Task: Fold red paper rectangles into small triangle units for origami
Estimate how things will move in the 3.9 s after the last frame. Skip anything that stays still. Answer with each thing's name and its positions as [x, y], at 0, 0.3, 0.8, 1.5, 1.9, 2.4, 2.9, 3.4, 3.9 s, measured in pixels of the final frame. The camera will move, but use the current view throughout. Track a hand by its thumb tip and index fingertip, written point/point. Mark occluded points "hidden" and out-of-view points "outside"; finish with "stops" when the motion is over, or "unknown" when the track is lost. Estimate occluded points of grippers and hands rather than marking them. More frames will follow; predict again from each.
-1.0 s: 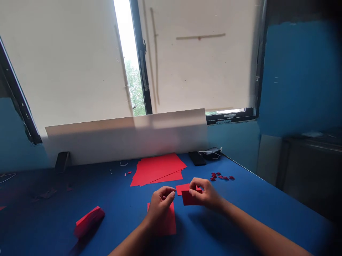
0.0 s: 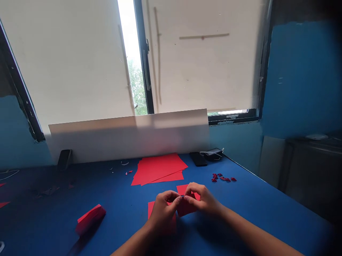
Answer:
red paper rectangle: [185, 206] [189, 198] [185, 209] [187, 204] [187, 210] [188, 204] [179, 207] [182, 202] [183, 205]
left hand: [181, 196]/[183, 202] [181, 196]/[181, 202] [182, 198]/[184, 204] [181, 195]/[180, 202] [186, 200]/[184, 207] [182, 197]/[180, 205] [175, 201]/[173, 210] [177, 204]/[178, 211] [176, 202]/[178, 209]
right hand: [185, 196]/[187, 199] [190, 189]/[192, 194] [186, 200]/[186, 202] [188, 191]/[189, 192] [185, 200]/[188, 204] [188, 190]/[192, 198] [186, 203]/[188, 210] [185, 203]/[183, 198] [186, 201]/[186, 204]

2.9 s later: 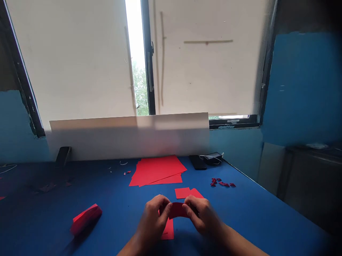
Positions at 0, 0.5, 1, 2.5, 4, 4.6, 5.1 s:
red paper rectangle: [177, 210] [180, 205] [181, 209] [186, 214] [181, 207] [179, 206] [181, 214]
left hand: [173, 204]/[171, 213] [176, 207]/[177, 214] [174, 205]/[176, 212] [178, 218]/[182, 203] [176, 213]/[179, 202] [177, 213]/[178, 199] [183, 214]/[180, 217]
right hand: [185, 206]/[186, 214] [184, 206]/[182, 201] [184, 204]/[184, 207] [185, 202]/[186, 209] [186, 206]/[180, 196] [183, 207]/[179, 200] [180, 213]/[181, 217]

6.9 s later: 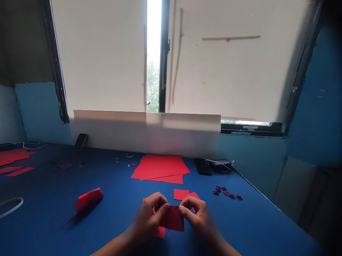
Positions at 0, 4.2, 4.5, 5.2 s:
red paper rectangle: [173, 218] [167, 226] [201, 194] [192, 196]
right hand: [181, 207]/[182, 213] [174, 215]/[173, 215] [203, 183]/[204, 183] [198, 203]/[195, 198]

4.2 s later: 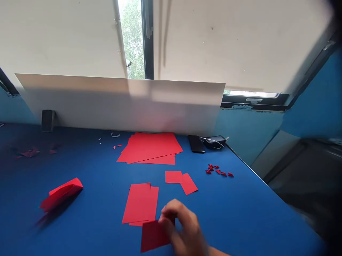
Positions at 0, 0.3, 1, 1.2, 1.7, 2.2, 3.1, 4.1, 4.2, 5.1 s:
red paper rectangle: [155, 235] [196, 186] [186, 185] [188, 186] [194, 193] [190, 208] [191, 212] [190, 209] [189, 208] [189, 203]
right hand: [164, 219]/[163, 218] [200, 175]/[201, 172] [192, 192]/[188, 187] [188, 198]/[187, 180] [196, 184]/[192, 183] [192, 194]/[188, 191] [190, 194]/[190, 201] [191, 191]/[190, 196] [191, 190]/[190, 195] [191, 188]/[190, 193]

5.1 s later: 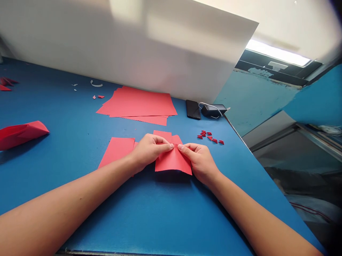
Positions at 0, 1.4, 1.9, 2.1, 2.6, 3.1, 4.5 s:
red paper rectangle: [174, 159] [193, 140] [196, 139] [191, 140] [185, 143] [179, 147] [182, 125]
red paper rectangle: hidden [167, 140] [150, 134] [151, 134] [156, 154] stops
left hand: [175, 146]/[172, 152] [173, 139]/[170, 145] [154, 128]/[149, 113] [154, 129]/[151, 114] [161, 135]/[161, 133] [169, 146]/[169, 151] [182, 121]/[180, 116]
right hand: [180, 145]/[177, 151] [193, 136]/[199, 131] [197, 134]/[200, 126] [197, 135]/[198, 126] [190, 137]/[187, 135] [183, 144]/[181, 146] [189, 123]/[188, 122]

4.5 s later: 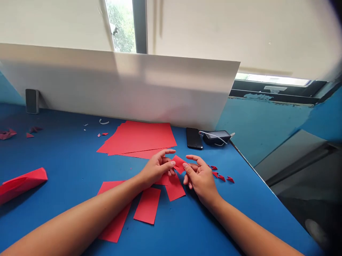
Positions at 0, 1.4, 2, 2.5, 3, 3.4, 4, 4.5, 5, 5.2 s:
left hand: [177, 161]/[176, 152] [178, 161]/[175, 168] [178, 162]/[176, 169] [178, 163]/[175, 170] [178, 162]/[173, 173] stops
right hand: [185, 162]/[186, 158] [184, 164]/[180, 168] stops

